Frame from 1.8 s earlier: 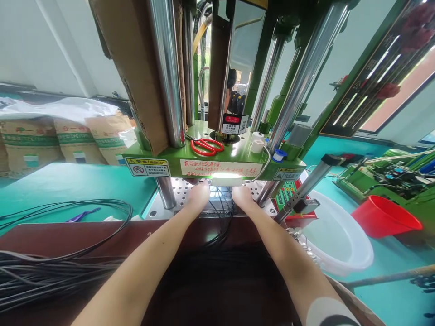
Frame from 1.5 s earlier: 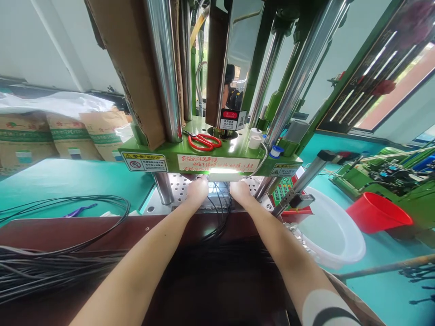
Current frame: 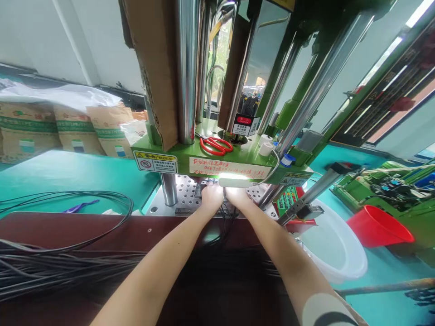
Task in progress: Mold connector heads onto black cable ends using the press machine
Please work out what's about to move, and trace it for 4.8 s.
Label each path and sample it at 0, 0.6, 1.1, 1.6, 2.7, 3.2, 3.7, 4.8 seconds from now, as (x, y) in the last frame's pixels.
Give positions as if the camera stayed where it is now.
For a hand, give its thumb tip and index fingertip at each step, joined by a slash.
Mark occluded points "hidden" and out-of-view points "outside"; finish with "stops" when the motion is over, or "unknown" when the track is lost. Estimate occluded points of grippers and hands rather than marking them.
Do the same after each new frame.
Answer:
left hand: (220, 189)/(221, 189) (221, 186)/(221, 187) (223, 192)/(224, 187) (223, 190)/(219, 186) (217, 197)/(215, 188) (203, 264)/(211, 255) (204, 218)/(205, 204) (201, 191)/(208, 183)
right hand: (227, 186)/(226, 188) (225, 183)/(223, 185) (226, 193)/(226, 188) (224, 189)/(225, 185) (228, 178)/(228, 176) unknown

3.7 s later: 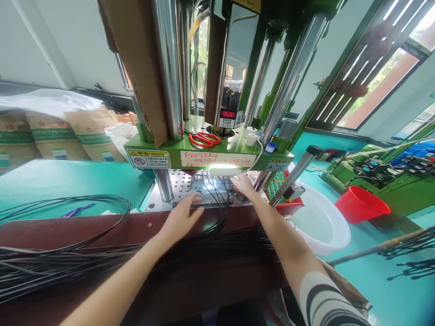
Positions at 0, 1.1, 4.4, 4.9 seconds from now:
left hand: (200, 207)/(201, 195) (196, 186)/(202, 177) unknown
right hand: (232, 177)/(231, 177) (228, 178)/(226, 181) (282, 280)/(281, 273) (282, 279)/(283, 273)

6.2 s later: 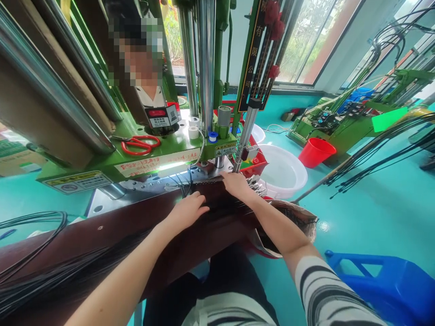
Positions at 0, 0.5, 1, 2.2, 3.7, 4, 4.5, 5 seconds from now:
bunch of black cables with connectors: hidden hidden hidden (208, 190) (254, 218) (238, 212) stops
left hand: (207, 206)/(204, 207) (202, 202)/(199, 205) (204, 207)/(203, 209) (191, 203)/(186, 207) (225, 190)/(225, 188) (225, 195)/(230, 193) (220, 204)/(229, 206) (213, 186)/(210, 195)
right hand: (226, 179)/(222, 175) (226, 218)/(219, 214) (233, 224)/(229, 224) (222, 222)/(214, 211) (265, 214)/(254, 218) (259, 201)/(252, 206) (258, 200)/(251, 197) (251, 196)/(244, 195)

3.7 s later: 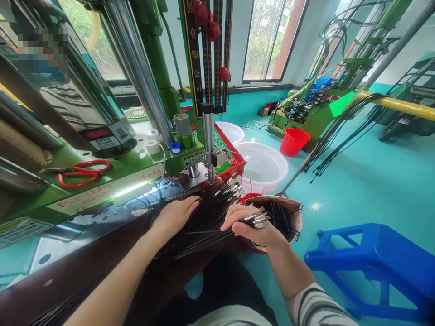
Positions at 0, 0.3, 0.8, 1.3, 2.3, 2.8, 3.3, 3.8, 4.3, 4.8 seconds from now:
bunch of black cables with connectors: (221, 230) (210, 224) (207, 219) (212, 220) (219, 245) (211, 266) (164, 254) (139, 256) (135, 264) (177, 227)
left hand: (197, 202)/(200, 199) (192, 210)/(202, 205) (187, 222)/(200, 220) (178, 203)/(177, 213) (226, 253)/(229, 260) (221, 240)/(224, 252) (171, 233)/(175, 238) (146, 235)/(152, 239) (147, 248)/(151, 257) (188, 213)/(192, 218)
right hand: (232, 223)/(222, 230) (230, 207)/(224, 214) (229, 207)/(222, 205) (225, 202)/(218, 203) (209, 243)/(192, 246) (200, 236)/(184, 227) (230, 224)/(223, 223) (227, 215)/(220, 210) (213, 197)/(215, 199) (230, 215)/(227, 221)

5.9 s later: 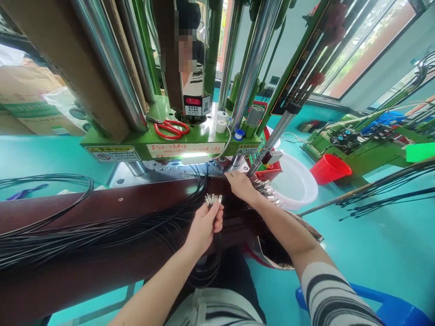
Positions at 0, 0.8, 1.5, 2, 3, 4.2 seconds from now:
metal cable holder bar: (198, 177) (240, 187) (245, 185) (238, 187) (233, 188) (227, 192)
bunch of black cables with connectors: (213, 219) (230, 220) (221, 213) (223, 215) (227, 219) (221, 222)
left hand: (222, 200)/(220, 207) (248, 211)/(240, 214) (234, 198)/(232, 204) unknown
right hand: (232, 182)/(225, 176) (250, 198)/(240, 195) (251, 199)/(243, 191) (248, 202)/(240, 193) (244, 205)/(237, 195) (241, 207)/(232, 197)

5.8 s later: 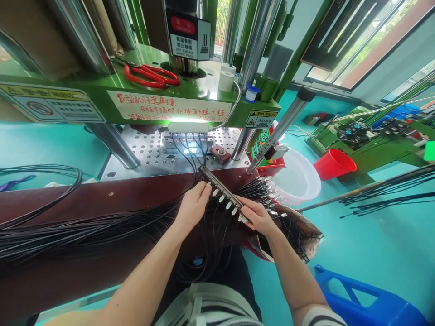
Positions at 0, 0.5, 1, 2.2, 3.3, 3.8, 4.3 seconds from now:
metal cable holder bar: (224, 191) (220, 194) (234, 191) (229, 183) stops
bunch of black cables with connectors: (215, 225) (211, 227) (220, 225) (208, 207) stops
bunch of black cables with connectors: (195, 164) (195, 164) (195, 164) (195, 164) (195, 160) (193, 158) (210, 177)
left hand: (211, 187)/(205, 198) (213, 187)/(205, 198) (209, 194)/(207, 180) (192, 183)/(192, 186) (198, 155)/(203, 150) (191, 149)/(198, 140) (207, 159)/(217, 158)
right hand: (242, 207)/(232, 196) (239, 212)/(230, 198) (246, 201)/(243, 197) (205, 145)/(205, 147) unknown

